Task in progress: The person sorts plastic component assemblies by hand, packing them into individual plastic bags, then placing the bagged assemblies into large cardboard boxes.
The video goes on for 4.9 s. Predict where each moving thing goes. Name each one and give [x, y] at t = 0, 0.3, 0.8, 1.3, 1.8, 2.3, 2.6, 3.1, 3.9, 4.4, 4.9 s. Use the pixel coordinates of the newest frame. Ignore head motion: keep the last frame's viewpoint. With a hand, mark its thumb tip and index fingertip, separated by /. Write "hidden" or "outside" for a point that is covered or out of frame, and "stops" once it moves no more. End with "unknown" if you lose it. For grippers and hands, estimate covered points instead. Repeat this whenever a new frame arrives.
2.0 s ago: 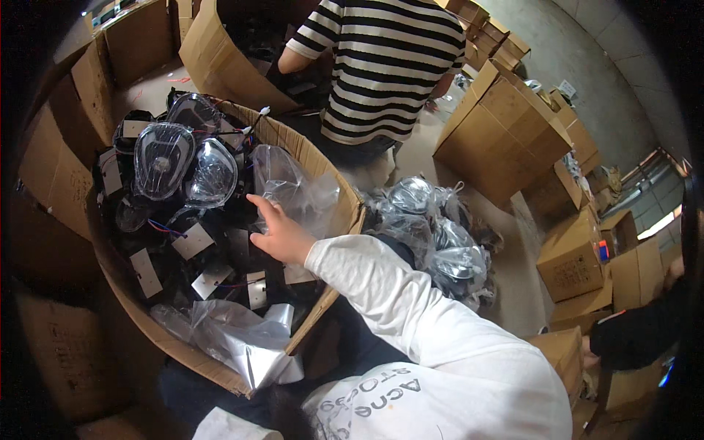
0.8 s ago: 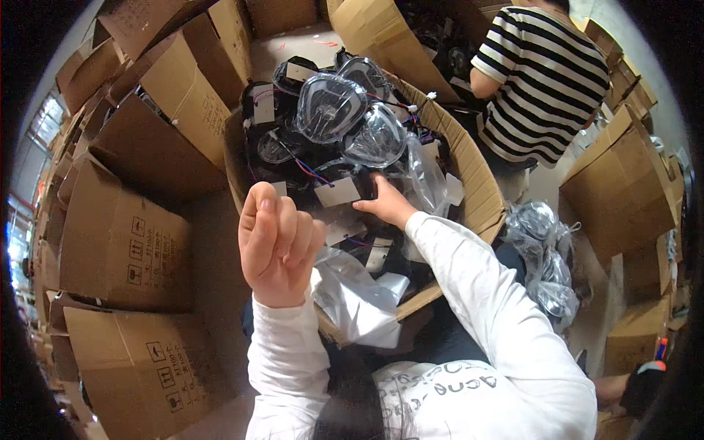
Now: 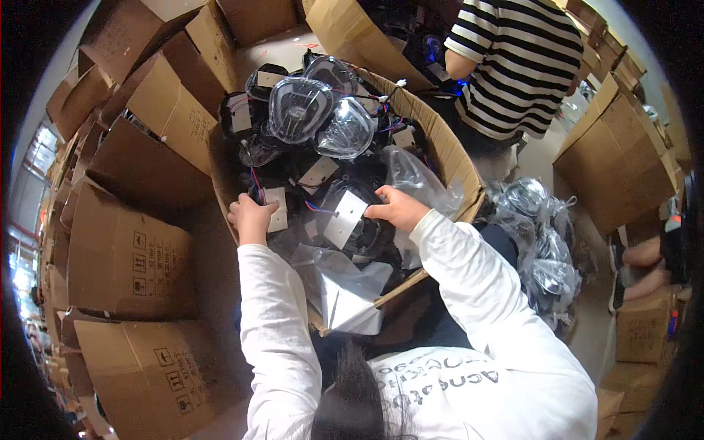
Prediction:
black headlamp with clear lens: [352, 218] [356, 209] [351, 181] [338, 203] [374, 317] [414, 195] [391, 231] [406, 242] [405, 248] [412, 217] [393, 262]
black headlamp with metal plate: [267, 209] [277, 197] [257, 188] stops
clear plastic bag: [418, 185] [418, 185] [418, 185] [418, 185] [406, 192] [398, 192] [389, 226] [407, 220] [407, 235] [411, 214] [394, 257]
left hand: [273, 209]/[241, 199] [284, 189]/[262, 186] [346, 203]/[333, 175] [285, 196]/[313, 184] [327, 236]/[373, 225] [349, 207]/[339, 181] [371, 228]/[387, 199] [403, 240]/[399, 232] [404, 256]/[399, 205] [400, 265]/[404, 259] [381, 239]/[392, 207]
right hand: [363, 213]/[374, 195] [367, 208]/[378, 195] [374, 201]/[367, 180] [391, 174]/[365, 182] [532, 188]/[483, 221] [499, 171]/[486, 129] [408, 222]/[388, 158] [411, 177]/[405, 143] [408, 233]/[380, 175] [406, 157]/[411, 154] [380, 242]/[366, 226]

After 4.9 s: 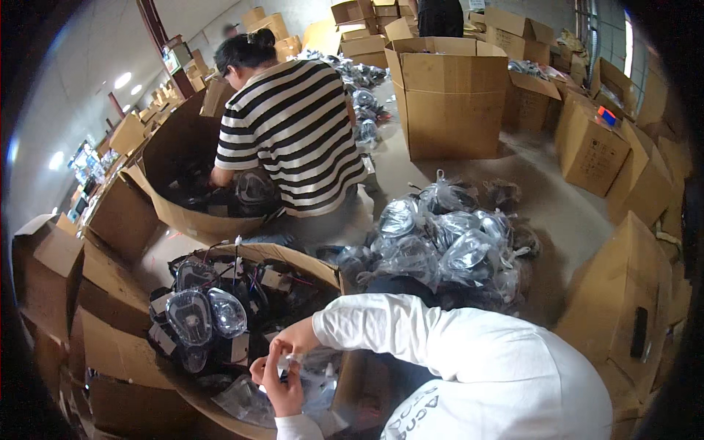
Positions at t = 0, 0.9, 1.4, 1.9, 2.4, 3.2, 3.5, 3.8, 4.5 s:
black headlamp with clear lens: [315, 374] [300, 298] [427, 237] hidden hidden hidden hidden hidden hidden
clear plastic bag: [312, 371] [301, 292] [425, 234] hidden hidden hidden hidden hidden hidden
stack of clear plastic bags: [321, 403] [321, 403] [321, 403] [329, 393] [309, 386] [232, 357] [240, 358] [263, 366] [248, 370]
left hand: [291, 368]/[277, 346] [291, 364]/[288, 355] [325, 370]/[323, 359] [320, 386]/[308, 376] [317, 394]/[315, 385] [231, 372]/[233, 371] [244, 367]/[242, 370] [287, 373]/[278, 375] [245, 384]/[240, 385]
right hand: [292, 370]/[278, 366] [316, 226]/[311, 235] [353, 202]/[375, 168] [354, 233]/[356, 212] [307, 422]/[289, 436] [252, 369]/[256, 368] [252, 358]/[267, 358] [266, 372]/[279, 370] [260, 291]/[253, 286]

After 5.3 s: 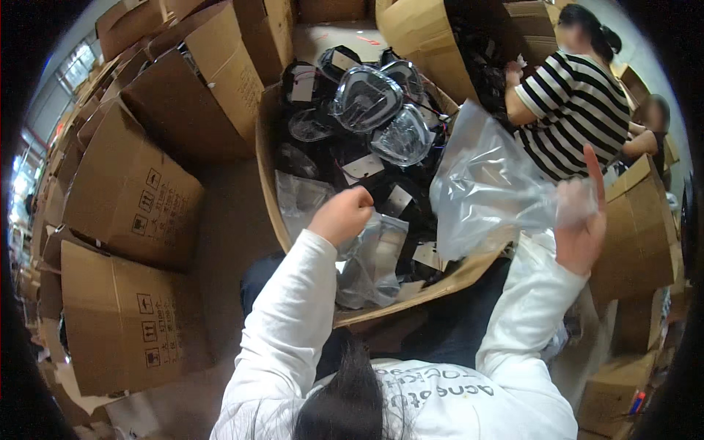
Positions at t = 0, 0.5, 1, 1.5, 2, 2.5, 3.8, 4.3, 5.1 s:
black headlamp with clear lens: [403, 135] [403, 135] [403, 135] [425, 131] [387, 169] [375, 189] [491, 258] [459, 264] [474, 260]
clear plastic bag: [489, 187] [529, 248] [488, 134] [470, 163] [470, 163] [470, 163] [490, 249] [466, 261] [503, 267]
left hand: [362, 211]/[364, 202] [363, 177]/[333, 171] [367, 171]/[326, 165] [334, 180]/[300, 166] [404, 209]/[394, 158] [346, 178]/[350, 143] [378, 213]/[379, 180] [427, 285]/[442, 248] [402, 278]/[412, 266]
right hand: [574, 195]/[573, 148] [593, 224]/[622, 185] [403, 190]/[410, 134] [427, 153]/[438, 134] [430, 177]/[408, 195] [445, 166]/[418, 192] [519, 223]/[535, 193] [514, 270]/[527, 253] [631, 295]/[648, 238]

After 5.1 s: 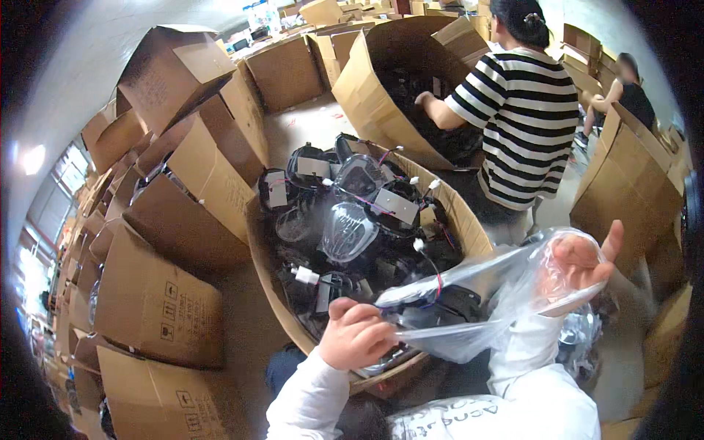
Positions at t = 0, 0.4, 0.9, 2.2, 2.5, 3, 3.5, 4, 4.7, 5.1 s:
black headlamp with clear lens: [438, 313] [397, 297] [374, 322] [381, 327] [401, 313] [422, 301] [608, 321] hidden hidden hidden
clear plastic bag: [473, 308] [421, 282] [373, 318] [384, 326] [402, 312] [422, 295] [606, 315] hidden hidden hidden
left hand: [389, 340]/[391, 331] [321, 300]/[324, 300] [379, 333]/[364, 328] [379, 322]/[394, 316] [417, 364]/[433, 358] [407, 333]/[422, 328] [393, 324]/[391, 308] [337, 290]/[332, 284] [352, 336]/[335, 331] [354, 340]/[339, 334]
right hand: [604, 290]/[613, 219] [547, 220]/[532, 201] [400, 321]/[388, 300] [397, 337]/[381, 329] [399, 281]/[390, 274] [442, 226]/[441, 213] [575, 260]/[572, 253] [547, 306]/[545, 291] [469, 423]/[452, 432] [385, 282]/[394, 283]

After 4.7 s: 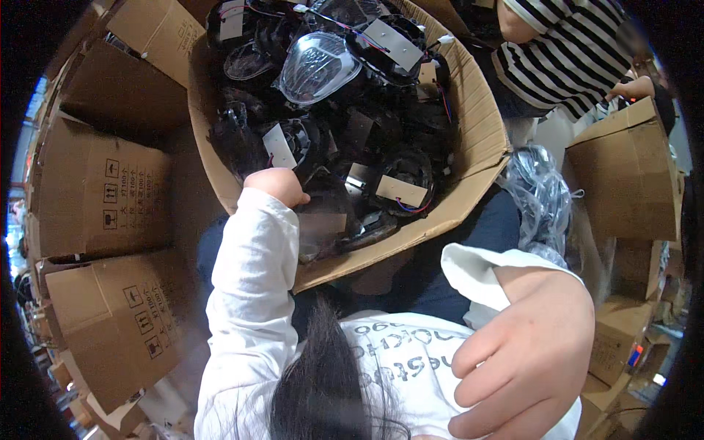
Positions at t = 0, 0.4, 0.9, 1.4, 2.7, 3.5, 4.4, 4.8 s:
black headlamp with clear lens: [294, 145] [294, 145] [294, 145] [294, 145] hidden hidden [296, 146] [288, 132]
clear plastic bag: hidden hidden [325, 248] [331, 218] [342, 131] [382, 88] [341, 159] [343, 54]
left hand: [307, 202]/[286, 194] [308, 208]/[292, 197] [301, 195]/[296, 193] [321, 172]/[321, 175] [273, 107]/[272, 105] [291, 111]/[283, 112] [318, 154]/[308, 111] [291, 124]/[268, 106]
right hand: [474, 425]/outside [369, 129]/[382, 135] [370, 153]/[377, 171] [372, 165]/[379, 177] [367, 118]/[365, 130] [452, 78]/[455, 60] [351, 200]/[337, 141] [356, 184]/[347, 141]

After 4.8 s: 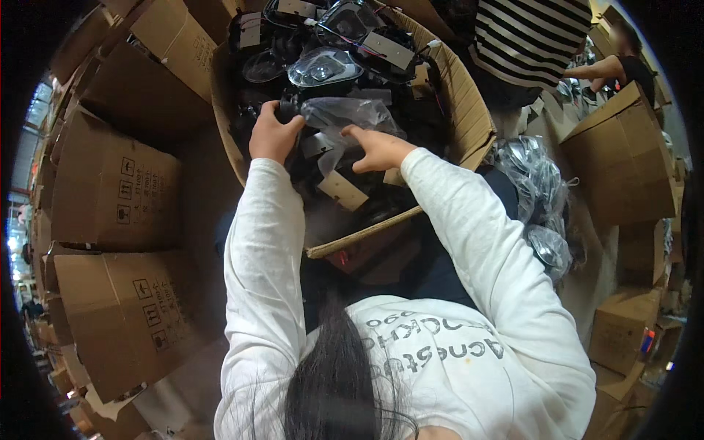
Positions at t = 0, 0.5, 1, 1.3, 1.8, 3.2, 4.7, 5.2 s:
black headlamp with clear lens: [297, 123] [302, 109] [345, 93] [324, 96] [395, 239] [361, 153] [336, 176] [351, 183]
clear plastic bag: [348, 119] [348, 119] [348, 119] [348, 119] [373, 121] [387, 142] [372, 173] [379, 171]
left hand: [298, 118]/[277, 106] [245, 111]/[259, 87] [325, 112]/[318, 91] [276, 109]/[293, 87] [355, 167]/[387, 174] [316, 128]/[312, 93] [363, 161]/[355, 144] [363, 164]/[357, 147]
right hand: [358, 169]/[347, 134] [358, 110]/[373, 98] [392, 96]/[390, 89] [414, 73]/[405, 70] [446, 146]/[427, 106] [451, 88]/[473, 61] [371, 125]/[364, 155] [378, 122]/[357, 138]

